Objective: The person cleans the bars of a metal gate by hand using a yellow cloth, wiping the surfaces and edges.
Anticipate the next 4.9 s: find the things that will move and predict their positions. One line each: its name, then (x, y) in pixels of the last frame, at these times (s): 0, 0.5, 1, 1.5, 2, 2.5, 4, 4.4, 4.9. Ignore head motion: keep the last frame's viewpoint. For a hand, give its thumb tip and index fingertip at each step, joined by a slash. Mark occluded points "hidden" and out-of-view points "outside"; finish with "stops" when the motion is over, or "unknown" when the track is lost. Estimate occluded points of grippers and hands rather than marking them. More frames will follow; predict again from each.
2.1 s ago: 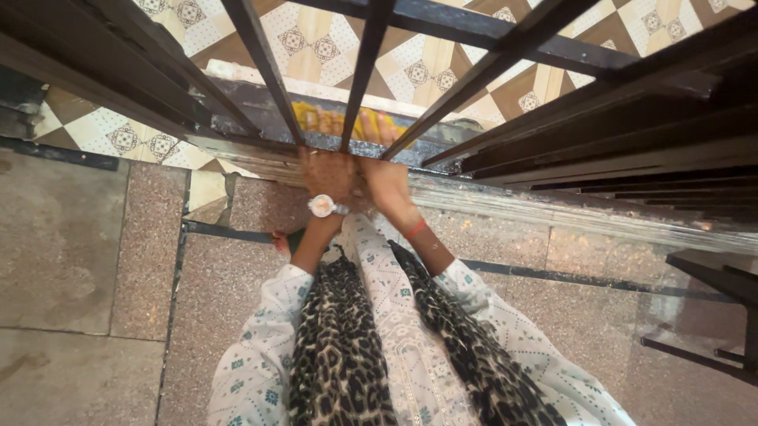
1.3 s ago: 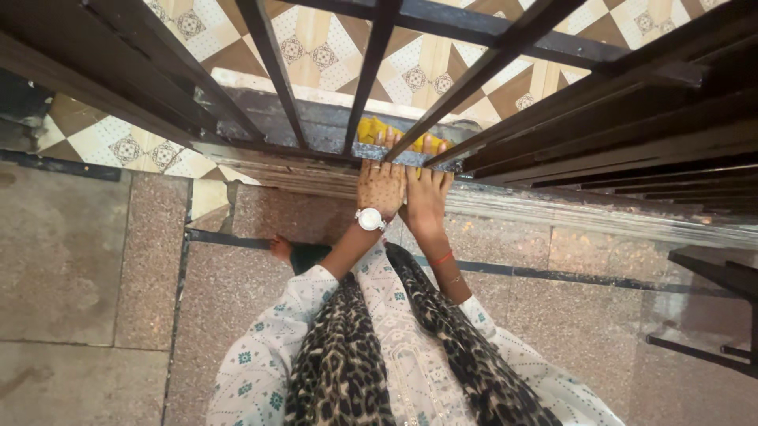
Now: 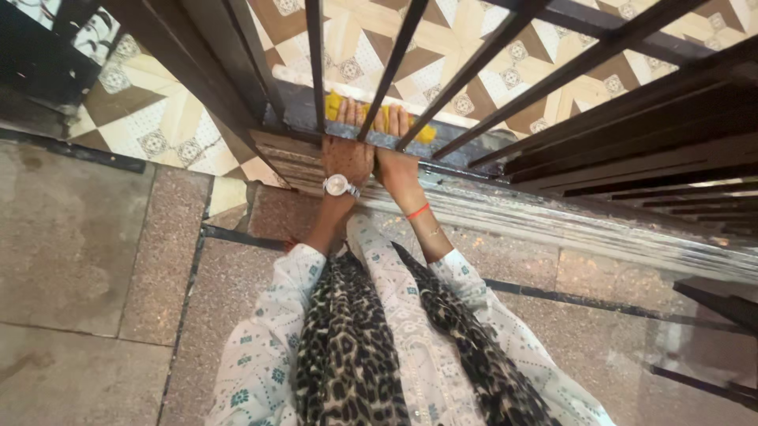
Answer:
yellow cloth: (379, 120) (350, 114) (342, 108) (363, 114) (436, 134) (426, 135) (448, 137) (451, 136) (429, 131)
left hand: (361, 186)/(356, 164) (337, 143)/(319, 119) (335, 125)/(317, 99) (364, 146)/(356, 119) (435, 174)/(449, 151) (409, 160)/(416, 128) (443, 186)/(455, 150) (435, 171)/(455, 144) (410, 155)/(417, 125)
right hand: (377, 151)/(379, 113) (347, 138)/(341, 107) (346, 135)/(338, 102) (373, 164)/(369, 123) (438, 191)/(456, 162) (403, 170)/(420, 133) (449, 197)/(460, 163) (447, 172)/(462, 137) (420, 160)/(429, 127)

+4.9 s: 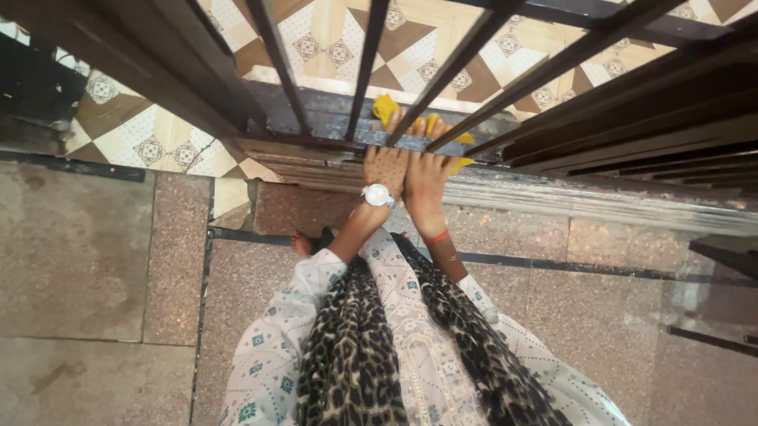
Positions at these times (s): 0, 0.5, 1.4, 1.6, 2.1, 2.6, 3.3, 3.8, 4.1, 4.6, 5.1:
yellow cloth: (422, 128) (325, 120) (404, 143) (426, 133) (423, 125) (342, 122) (316, 98) (357, 137) (422, 138) (435, 122) (386, 138)
left hand: (404, 154)/(408, 122) (317, 155)/(304, 128) (400, 172)/(391, 142) (434, 163)/(423, 135) (429, 152)/(418, 119) (343, 148)/(331, 127) (316, 135)/(301, 112) (362, 161)/(344, 143) (432, 167)/(419, 133) (440, 153)/(434, 113) (385, 167)/(366, 138)
right hand: (414, 160)/(421, 125) (326, 152)/(313, 119) (405, 187)/(419, 144) (429, 192)/(442, 154) (415, 172)/(433, 130) (350, 149)/(351, 116) (321, 148)/(317, 93) (369, 173)/(368, 147) (422, 182)/(435, 154) (427, 169)/(446, 124) (388, 198)/(392, 149)

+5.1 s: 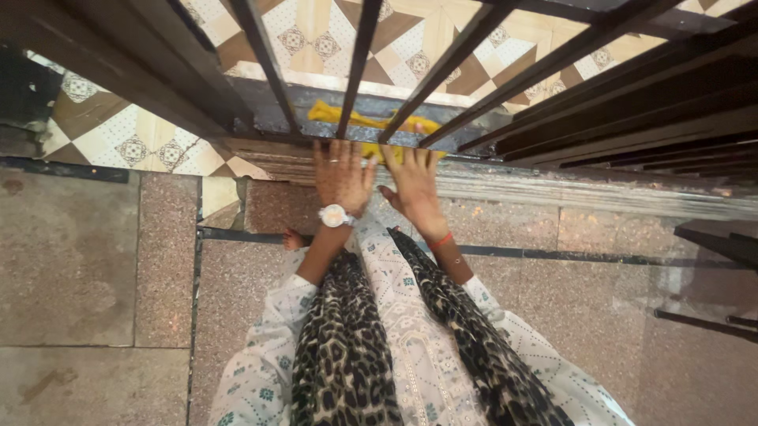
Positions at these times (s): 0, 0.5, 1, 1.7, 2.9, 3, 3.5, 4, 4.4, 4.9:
yellow cloth: (377, 128) (317, 110) (336, 118) (441, 118) (301, 97) (305, 96) (370, 142) (326, 104) (327, 110) (392, 104)
left hand: (376, 157)/(357, 128) (319, 132)/(292, 122) (357, 140)/(326, 122) (447, 151)/(436, 112) (314, 123)/(287, 96) (319, 126)/(286, 98) (374, 161)/(354, 132) (328, 113)/(310, 85) (331, 127)/(314, 97) (397, 121)/(386, 85)
right hand: (380, 190)/(383, 139) (320, 136)/(314, 106) (350, 150)/(344, 123) (432, 169)/(441, 150) (324, 135)/(314, 114) (328, 144)/(322, 128) (376, 179)/(385, 136) (340, 151)/(329, 99) (352, 162)/(347, 116) (389, 154)/(403, 115)

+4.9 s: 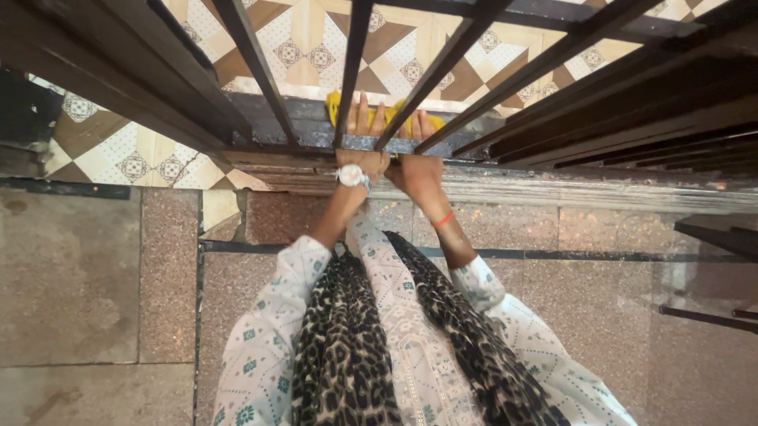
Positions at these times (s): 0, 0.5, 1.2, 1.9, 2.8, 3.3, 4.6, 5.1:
yellow cloth: (385, 120) (410, 136) (423, 129) (341, 126) (341, 131) (341, 162) (393, 199) (383, 202)
left hand: (391, 135)/(379, 100) (419, 166)/(416, 138) (426, 174)/(427, 124) (342, 164)/(316, 114) (327, 164)/(310, 120) (330, 186)/(325, 153) (316, 202)/(307, 199) (365, 215)/(365, 195)
right hand: (384, 168)/(396, 130) (413, 197)/(430, 157) (425, 177)/(435, 150) (362, 154)/(345, 113) (369, 187)/(385, 140) (346, 216)/(343, 201) (404, 200)/(404, 196) (390, 207)/(391, 198)

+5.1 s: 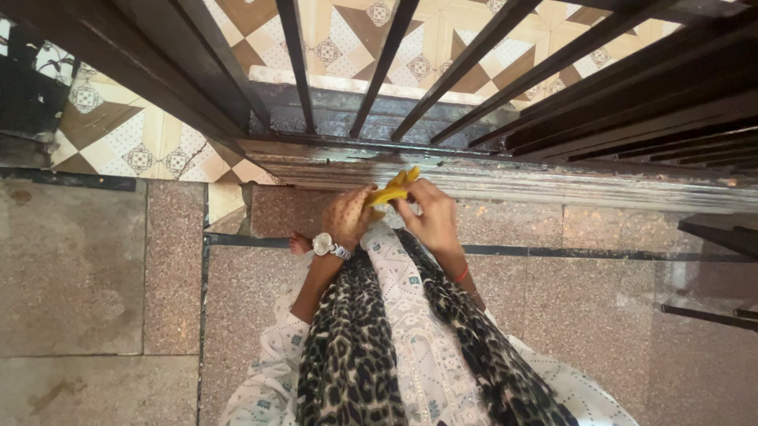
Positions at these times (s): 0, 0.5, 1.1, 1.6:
yellow cloth: (392, 192) (366, 176) (349, 140) (338, 114)
left hand: (374, 205)/(375, 185) (323, 177)/(323, 167) (333, 152)/(316, 134) (330, 137)/(310, 111)
right hand: (399, 196)/(401, 187) (410, 180)/(415, 169) (365, 181)/(384, 143) (353, 168)/(357, 128)

